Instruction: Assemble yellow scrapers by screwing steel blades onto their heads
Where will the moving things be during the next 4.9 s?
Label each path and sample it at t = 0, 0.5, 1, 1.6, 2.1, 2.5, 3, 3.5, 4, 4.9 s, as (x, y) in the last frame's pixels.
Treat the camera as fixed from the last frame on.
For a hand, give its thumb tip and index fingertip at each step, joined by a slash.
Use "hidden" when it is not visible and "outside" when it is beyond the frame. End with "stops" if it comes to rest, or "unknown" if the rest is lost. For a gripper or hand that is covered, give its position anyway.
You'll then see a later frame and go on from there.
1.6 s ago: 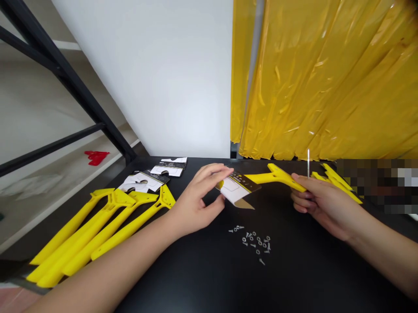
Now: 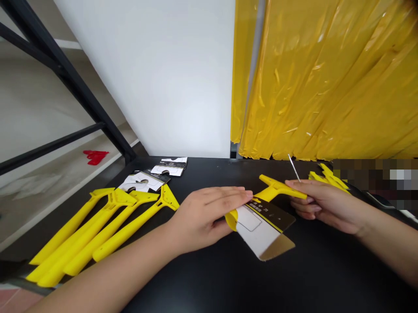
yellow scraper with fitted blade: (263, 197) (264, 199) (270, 168) (266, 174) (261, 184) (255, 198) (242, 214) (222, 233) (223, 229) (224, 246)
black and white cardboard sleeve: (263, 226) (265, 238) (240, 177) (236, 181) (244, 198) (251, 211) (256, 216) (254, 209) (252, 209) (264, 221)
small screwdriver: (296, 171) (299, 169) (332, 155) (329, 159) (330, 162) (320, 176) (316, 186) (289, 202) (295, 198) (293, 196)
left hand: (244, 223)/(265, 200) (243, 221)/(267, 203) (226, 188)/(234, 176) (233, 184)/(232, 176) (245, 205)/(242, 194) (251, 214)/(247, 208) (255, 219)/(254, 216) (250, 204)/(247, 208) (257, 226)/(256, 227) (251, 207)/(255, 236)
right hand: (284, 182)/(300, 196) (285, 180)/(300, 196) (303, 164)/(307, 179) (299, 169)/(298, 180) (298, 174)/(296, 185) (290, 189)/(288, 202) (283, 197)/(280, 214) (277, 209)/(267, 210) (270, 211)/(278, 224) (274, 209)/(278, 223)

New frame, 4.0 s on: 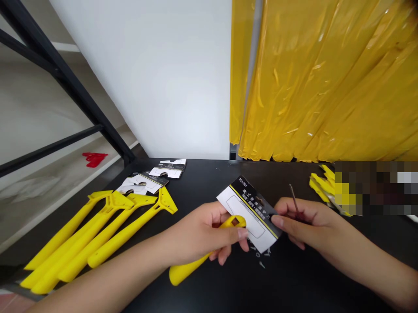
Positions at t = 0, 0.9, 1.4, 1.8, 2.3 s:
yellow scraper with fitted blade: (221, 235) (221, 253) (224, 257) (221, 247) (256, 226)
black and white cardboard sleeve: (251, 214) (263, 227) (267, 232) (252, 215) (225, 184)
small screwdriver: (295, 203) (293, 201) (299, 198) (316, 186) hidden
left hand: (255, 233)/(255, 233) (249, 213)/(254, 243) (254, 221)/(257, 246) (239, 201)/(241, 219) (227, 192)/(225, 192)
right hand: (269, 217)/(277, 230) (273, 215)/(278, 229) (272, 216)/(280, 229) (288, 195)/(285, 223) (261, 241)/(262, 245)

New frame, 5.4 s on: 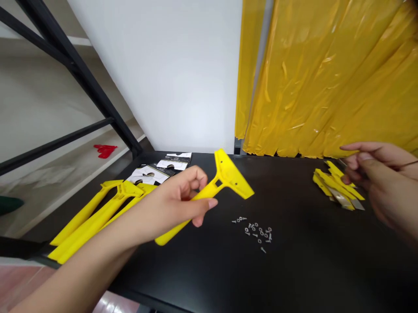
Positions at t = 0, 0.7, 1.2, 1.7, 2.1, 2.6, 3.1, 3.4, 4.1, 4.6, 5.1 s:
small screwdriver: hidden (329, 188) (337, 187) (302, 188) (303, 196) (298, 242) (289, 241) (300, 230) (295, 230) (293, 229) (288, 234)
yellow scraper handle: (201, 198) (221, 200) (223, 208) (218, 222) (221, 227) (222, 232) (219, 237) (223, 240) (224, 261) (221, 262) (216, 269)
steel blade: hidden hidden (327, 179) (278, 180) (269, 189) (262, 204) (264, 227) (269, 229) (265, 222) (265, 222) (265, 227)
left hand: (218, 201)/(204, 197) (239, 182)/(242, 192) (243, 189)/(241, 199) (249, 202)/(247, 199) (250, 206)/(252, 205) (252, 203)/(257, 208) (253, 202)/(251, 213) (258, 205)/(255, 218) (268, 226)/(269, 243) (267, 226)/(268, 242) (274, 227)/(267, 251)
right hand: (347, 156)/(338, 150) (332, 186)/(338, 197) (336, 188)/(345, 194) (290, 191)/(292, 200) (286, 194)/(282, 197) (292, 218)/(273, 212) (271, 243)/(273, 228) (271, 231)/(287, 247) (266, 227)/(280, 245) (265, 226)/(281, 245) (263, 236)/(282, 252)

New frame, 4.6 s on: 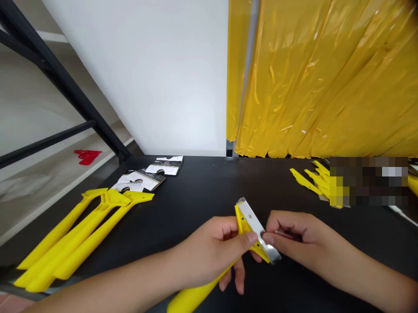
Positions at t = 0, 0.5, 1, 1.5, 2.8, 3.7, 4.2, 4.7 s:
small screwdriver: (286, 234) (281, 241) (302, 205) (297, 190) (303, 196) (272, 222) (266, 225) (264, 226)
yellow scraper handle: (214, 277) (208, 287) (209, 268) (209, 261) (209, 262) (218, 268) (224, 268) (224, 281)
steel blade: (259, 229) (258, 234) (250, 230) (248, 225) (249, 227) (256, 235) (259, 233) (265, 234)
yellow clamp plate: (304, 181) (304, 181) (304, 181) (293, 182) (292, 195) (267, 230) (264, 232) (263, 239)
left hand: (261, 233)/(262, 250) (267, 234)/(262, 260) (254, 224)/(256, 255) (252, 219)/(252, 251) (251, 221)/(253, 251) (257, 228)/(267, 256) (257, 230)/(266, 256) (269, 246)/(267, 266)
right hand: (259, 234)/(275, 251) (257, 245)/(276, 259) (280, 198)/(274, 208) (301, 191)/(292, 182) (287, 203)/(303, 205) (258, 227)/(271, 244) (253, 228)/(270, 242) (252, 237)/(271, 243)

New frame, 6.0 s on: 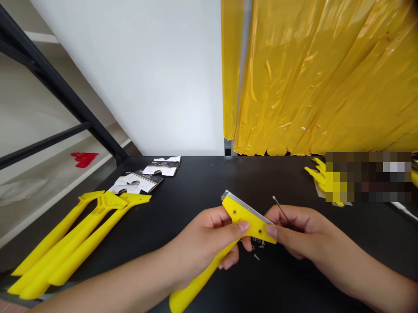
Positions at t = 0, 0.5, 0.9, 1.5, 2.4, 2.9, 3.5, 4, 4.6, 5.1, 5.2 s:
small screwdriver: (283, 214) (303, 208) (290, 240) (276, 255) (301, 205) (299, 205) (302, 209) (302, 185) (274, 191) (286, 218) (286, 219)
yellow scraper handle: (214, 263) (211, 265) (209, 262) (210, 262) (213, 259) (214, 259) (208, 260) (206, 249) stops
steel blade: (250, 209) (248, 211) (243, 207) (243, 206) (243, 204) (243, 203) (241, 203) (234, 196) (229, 194) stops
yellow clamp plate: (249, 221) (245, 221) (240, 216) (240, 215) (241, 213) (241, 212) (238, 213) (231, 204) (226, 201) stops
left hand: (255, 221)/(248, 234) (252, 221)/(239, 237) (246, 217)/(235, 231) (245, 215)/(235, 230) (243, 212)/(238, 228) (245, 212)/(238, 227) (242, 210)/(234, 239) (234, 203)/(225, 228) (233, 201)/(223, 223) stops
right hand: (258, 225)/(266, 243) (275, 206)/(265, 215) (269, 233)/(267, 243) (270, 233)/(267, 242) (271, 215)/(269, 233) (271, 215)/(269, 236) (274, 222)/(277, 242) (286, 191)/(275, 185) (283, 193)/(284, 191) (286, 197)/(292, 212) (284, 201)/(289, 217)

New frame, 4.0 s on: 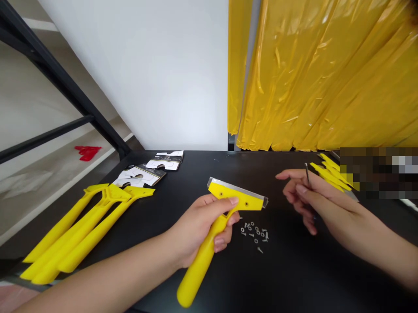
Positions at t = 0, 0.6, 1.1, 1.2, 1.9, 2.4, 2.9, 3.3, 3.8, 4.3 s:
small screwdriver: (308, 180) (278, 186) (292, 212) (292, 213) (289, 213) (297, 213) (295, 211) (294, 209) (299, 211) (298, 216)
small silver screw: hidden hidden (266, 236) (266, 236) (266, 232) (270, 234) (270, 229) (270, 232) (273, 231) (273, 232)
left hand: (239, 197)/(230, 221) (237, 195)/(227, 217) (235, 195)/(227, 214) (235, 195)/(226, 214) (238, 195)/(228, 215) (237, 196)/(227, 216) (238, 196)/(227, 213) (239, 196)/(227, 211) (237, 196)/(227, 216) (238, 196)/(228, 215)
right hand: (292, 186)/(280, 180) (288, 188)/(289, 186) (293, 191)/(297, 207) (290, 196)/(294, 211) (287, 199)/(290, 213) (297, 199)/(301, 212) (295, 201)/(295, 208) (291, 197)/(295, 207) (298, 199)/(302, 208) (299, 208)/(299, 212)

